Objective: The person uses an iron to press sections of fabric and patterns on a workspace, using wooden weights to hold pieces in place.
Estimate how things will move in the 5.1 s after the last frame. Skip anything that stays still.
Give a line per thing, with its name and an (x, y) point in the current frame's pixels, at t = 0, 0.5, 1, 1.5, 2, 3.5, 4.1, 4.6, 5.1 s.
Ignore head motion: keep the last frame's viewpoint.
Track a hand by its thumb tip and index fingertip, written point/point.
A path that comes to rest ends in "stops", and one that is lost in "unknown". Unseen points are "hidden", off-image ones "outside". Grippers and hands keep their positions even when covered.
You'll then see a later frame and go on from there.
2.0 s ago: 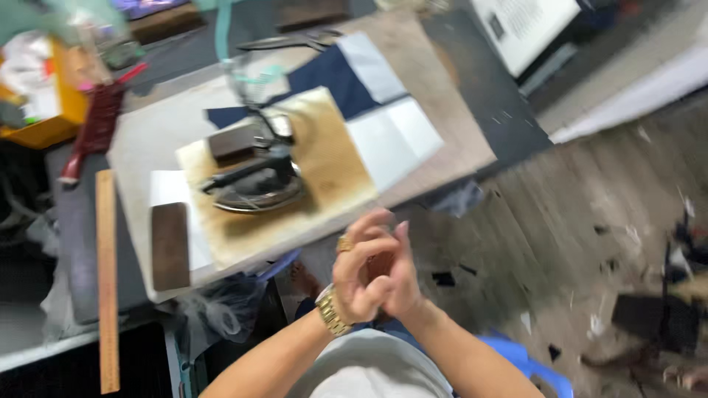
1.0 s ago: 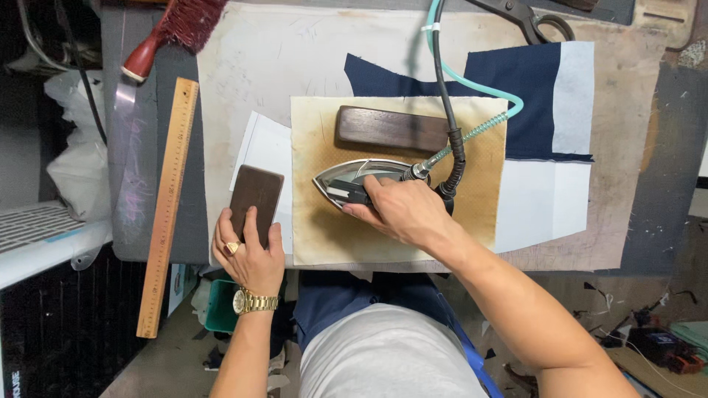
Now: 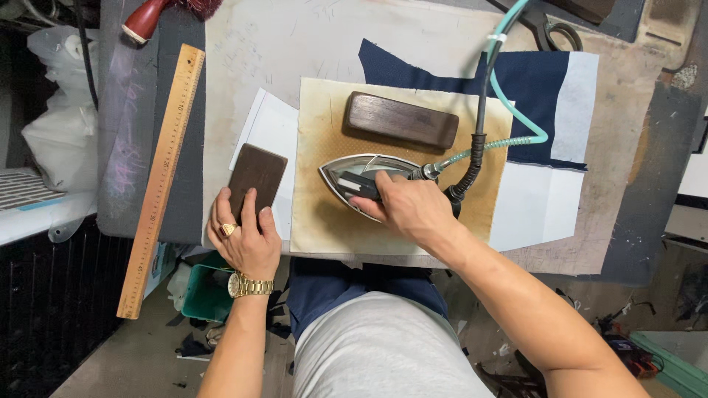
steam iron: (382, 188) (369, 190) (367, 176) (375, 185) (423, 192) (473, 182) (471, 199) stops
dark wooden block: (254, 188) (253, 188) (253, 188) (254, 188) (295, 190) (322, 183) (318, 183) stops
left hand: (264, 208)/(254, 190) (264, 208)/(253, 190) (262, 207)/(251, 189) (276, 203)/(245, 185) (302, 213)/(295, 186) (323, 203)/(322, 175) stops
right hand: (356, 204)/(387, 194) (333, 215)/(362, 198) (327, 196)/(355, 180) (330, 199)/(361, 188) (374, 205)/(405, 196) (408, 200)/(437, 195) (403, 229)/(431, 215) (401, 218)/(431, 211) (401, 211)/(429, 205)

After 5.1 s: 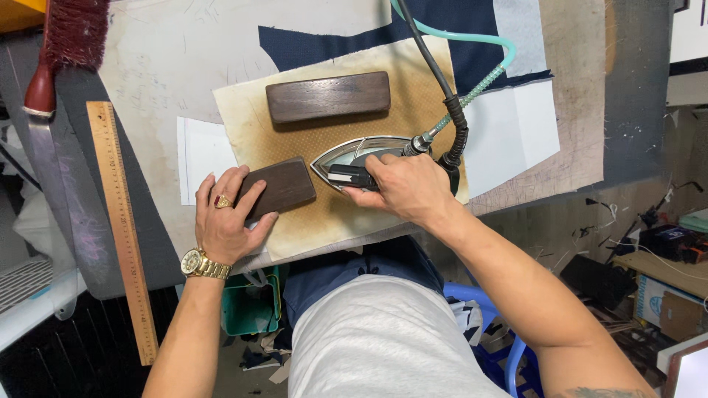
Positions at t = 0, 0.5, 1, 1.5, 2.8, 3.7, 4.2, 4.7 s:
steam iron: (378, 168) (378, 166) (410, 164) (414, 163) (419, 161) (444, 210) (557, 169) (606, 64)
dark wooden block: (267, 190) (268, 189) (301, 179) (305, 178) (297, 178) stops
dark wooden block: hidden hidden hidden hidden outside (402, 154) (384, 169) (384, 169)
left hand: (276, 210)/(266, 183) (278, 208)/(267, 183) (310, 198)/(303, 173) (314, 198)/(307, 172) outside (383, 183)/(396, 153) (447, 288)/(452, 276) outside
right hand: (348, 194)/(379, 177) (349, 192)/(381, 176) (388, 186)/(420, 172) (389, 183)/(420, 173) (398, 178)/(425, 167) (430, 233)/(458, 225) (582, 142)/(580, 155) (640, 14)/(651, 41)

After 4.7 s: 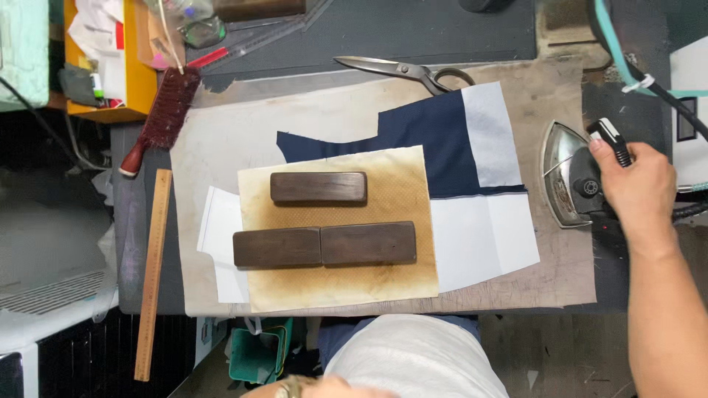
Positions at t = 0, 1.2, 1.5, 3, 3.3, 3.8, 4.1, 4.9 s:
thick glossy wooden block: (319, 188) (319, 188) (319, 188) (319, 188) (319, 188) (319, 188) (319, 188) (207, 159)
scorched pressing cloth: (337, 230) (330, 244) (330, 243) (338, 231) (335, 232) (342, 230) (345, 223) (345, 215)
tailor's scissors: (412, 72) (412, 72) (412, 72) (412, 72) hidden hidden hidden (437, 77)
left hand: (462, 358)/outside (263, 209)/(270, 202) (252, 206)/(260, 203) (321, 176)/(332, 165) (370, 160)/(384, 149) (387, 142)/(399, 135) unknown
right hand: (595, 142)/(615, 165) (362, 251)/(362, 247) (366, 248)/(364, 244) (396, 243)/(394, 241) (395, 243)/(393, 242) (401, 239)/(398, 238) (404, 230)/(403, 231) (386, 140)/(381, 137)

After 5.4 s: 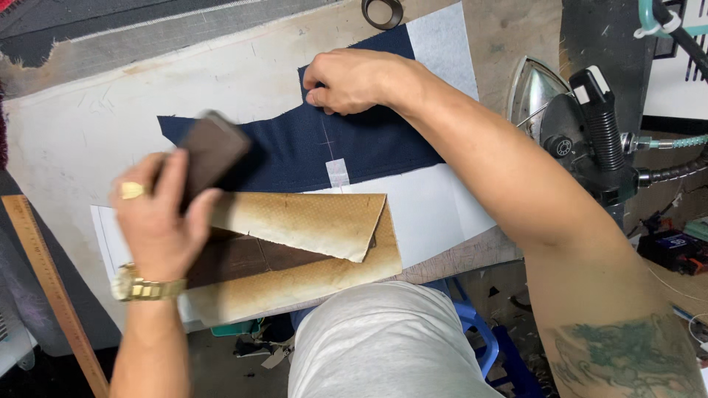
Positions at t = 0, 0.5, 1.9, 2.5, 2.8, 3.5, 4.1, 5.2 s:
thick glossy wooden block: (199, 166) (345, 145) (314, 105) stops
dark wooden block: (297, 255) (297, 255) (297, 255) (297, 255) (297, 255) (336, 251) (336, 245) (336, 245)
scorched pressing cloth: (288, 243) (288, 243) (276, 244) (274, 240) (278, 240) (286, 244) (283, 248) (273, 225)
left hand: (216, 186)/(181, 152) (362, 167)/(365, 129) (335, 261)/(336, 241) (334, 260)/(327, 233) (333, 262)/(328, 234) (342, 269)/(330, 243) (300, 246)/(298, 232) (314, 162)/(341, 129)
right hand: (311, 99)/(326, 109) (315, 75)/(329, 72) (379, 283)/(382, 272) (373, 284)/(371, 272) (377, 285)/(375, 275) (375, 294)/(378, 285) (356, 207)/(351, 184) (358, 217)/(349, 198)

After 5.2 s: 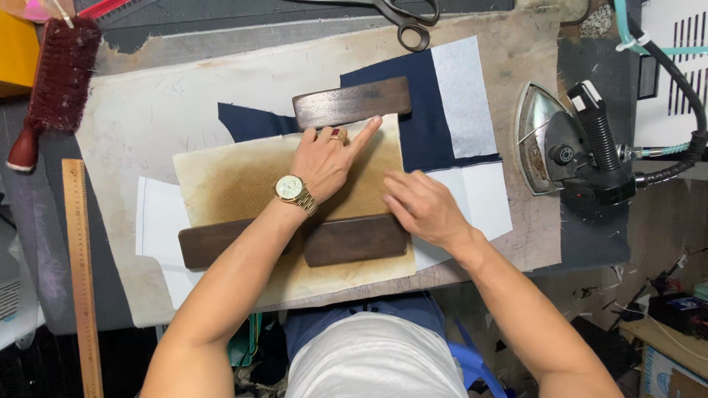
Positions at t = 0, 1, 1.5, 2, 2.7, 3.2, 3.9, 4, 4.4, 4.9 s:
steam iron: (570, 146) (471, 170) (348, 180) (358, 178) (361, 169) (358, 174) (362, 169) (361, 174) (359, 173) (346, 177)
dark wooden block: (221, 242) (234, 242) (236, 241) (246, 194) (243, 184) (244, 184) (244, 182) (244, 184) (242, 183) (229, 189)
left hand: (347, 151)/(375, 120) (247, 201)/(253, 187) (263, 263)/(255, 229) (261, 211)/(262, 183) (268, 207)/(264, 177) (267, 208)/(263, 179) (265, 207)/(264, 178) (266, 207)/(263, 179) (264, 206)/(262, 176) (253, 210)/(249, 183)
right hand: (384, 197)/(378, 177) (486, 169)/(494, 160) (316, 208)/(344, 187) (326, 201)/(357, 183) (325, 188)/(358, 173) (324, 196)/(358, 178) (327, 192)/(359, 179) (330, 207)/(360, 184) (325, 200)/(356, 181) (311, 207)/(340, 185)

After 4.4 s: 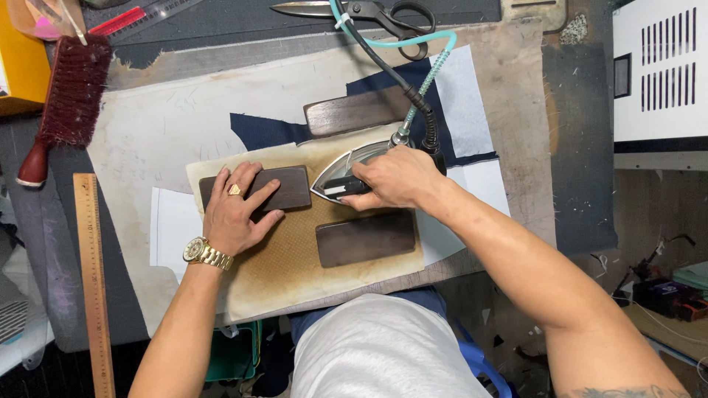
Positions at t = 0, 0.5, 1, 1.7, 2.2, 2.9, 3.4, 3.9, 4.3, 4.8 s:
steam iron: (373, 175) (360, 180) (365, 178) (367, 178) (372, 184) (367, 170) (370, 179) (360, 181) (363, 181) (432, 173)
dark wooden block: (254, 191) (242, 197) (251, 196) (252, 196) (253, 196) (251, 196) (252, 196) (242, 199) (248, 201) (326, 190)
left hand: (281, 211)/(279, 183) (270, 216)/(266, 189) (279, 213)/(278, 188) (280, 212)/(279, 188) (282, 213)/(279, 188) (279, 213)/(277, 188) (280, 212)/(277, 188) (269, 215)/(267, 191) (276, 217)/(274, 193) (347, 208)/(350, 182)
right hand: (346, 201)/(372, 183) (333, 208)/(357, 187) (344, 204)/(370, 184) (343, 205)/(372, 186) (348, 212)/(374, 192) (337, 187)/(364, 176) (344, 206)/(369, 189) (335, 210)/(354, 186) (338, 207)/(360, 184) (409, 180)/(435, 168)

